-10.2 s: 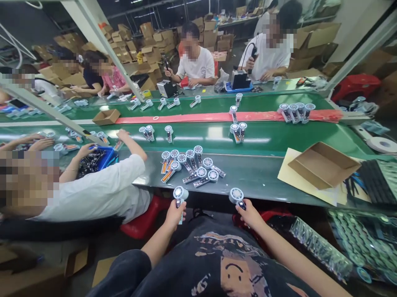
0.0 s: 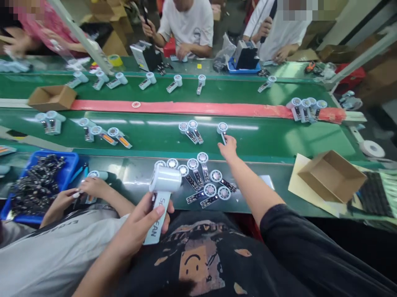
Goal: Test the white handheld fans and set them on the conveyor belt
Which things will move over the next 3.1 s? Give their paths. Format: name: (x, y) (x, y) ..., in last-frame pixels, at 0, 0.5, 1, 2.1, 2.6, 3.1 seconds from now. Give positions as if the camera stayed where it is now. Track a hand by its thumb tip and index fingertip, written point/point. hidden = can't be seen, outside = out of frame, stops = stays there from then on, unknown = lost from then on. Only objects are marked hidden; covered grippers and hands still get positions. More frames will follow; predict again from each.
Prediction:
white handheld fan: (161, 196) (129, 235) (129, 251) (120, 271) (130, 257) (138, 245)
white handheld fan: (223, 132) (205, 130) (207, 131) (209, 137) (214, 131) (220, 130)
white handheld fan: (195, 131) (195, 131) (197, 131) (201, 137) (205, 131) (213, 131)
white handheld fan: (187, 132) (187, 132) (187, 132) (187, 132) (196, 134) (204, 134)
white fan with orange battery: (169, 188) (169, 188) (169, 188) hidden (147, 173) (147, 173)
white fan with orange battery: hidden (167, 172) (167, 172) hidden (149, 157) (149, 157)
white fan with orange battery: hidden (157, 175) (157, 175) hidden (135, 162) (135, 162)
left hand: (167, 204)/(168, 204) (134, 234)/(135, 233) (133, 250)/(136, 244) (123, 277)/(130, 268) unknown
right hand: (219, 147)/(220, 140) (207, 144)/(205, 136) (194, 147)/(199, 136) unknown

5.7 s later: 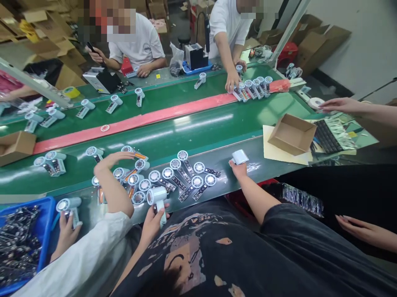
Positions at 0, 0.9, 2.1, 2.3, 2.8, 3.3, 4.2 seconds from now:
white handheld fan: (158, 202) (170, 174) (155, 176) (154, 176) (155, 179) (149, 185) (165, 178)
white handheld fan: hidden (202, 163) (186, 166) (190, 167) (192, 172) (190, 168) (212, 131)
left hand: (168, 208)/(163, 205) (171, 186)/(167, 174) (162, 192)/(155, 176) (162, 192)/(155, 176) (164, 193)/(155, 180) (158, 198)/(151, 185) (174, 183)/(163, 182)

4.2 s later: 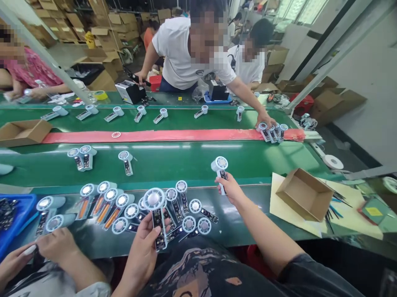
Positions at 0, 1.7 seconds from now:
white handheld fan: (156, 214) (157, 232)
white handheld fan: (220, 172) (204, 140)
left hand: (164, 225)/(154, 215) (157, 245)/(160, 232)
right hand: (214, 178)/(219, 175) (207, 217)/(213, 205)

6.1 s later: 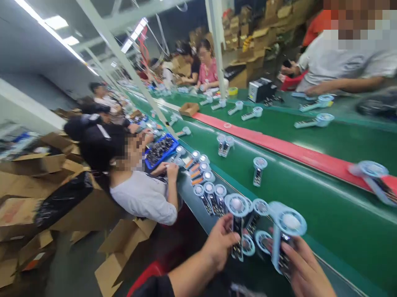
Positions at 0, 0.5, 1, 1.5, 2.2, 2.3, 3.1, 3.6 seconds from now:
white handheld fan: (237, 221) (243, 216) (244, 218) (237, 212) (225, 212) (225, 211) (228, 210) (229, 216)
white handheld fan: (287, 235) (268, 231) (267, 237) (259, 230) (245, 227) (245, 227) (246, 228) (246, 238)
left hand: (240, 238)/(234, 217) (244, 236)/(242, 216) (240, 236)/(240, 217) (232, 228)/(235, 211) (222, 221)/(226, 210) (221, 221)/(226, 210) (222, 222)/(225, 211) (284, 205)/(282, 190)
right hand: (279, 241)/(278, 231) (258, 237)/(267, 229) (255, 240)/(267, 238) (244, 233)/(260, 233) (232, 226)/(246, 225) (231, 227)/(245, 226) (233, 231)/(248, 229) (233, 240)/(249, 236)

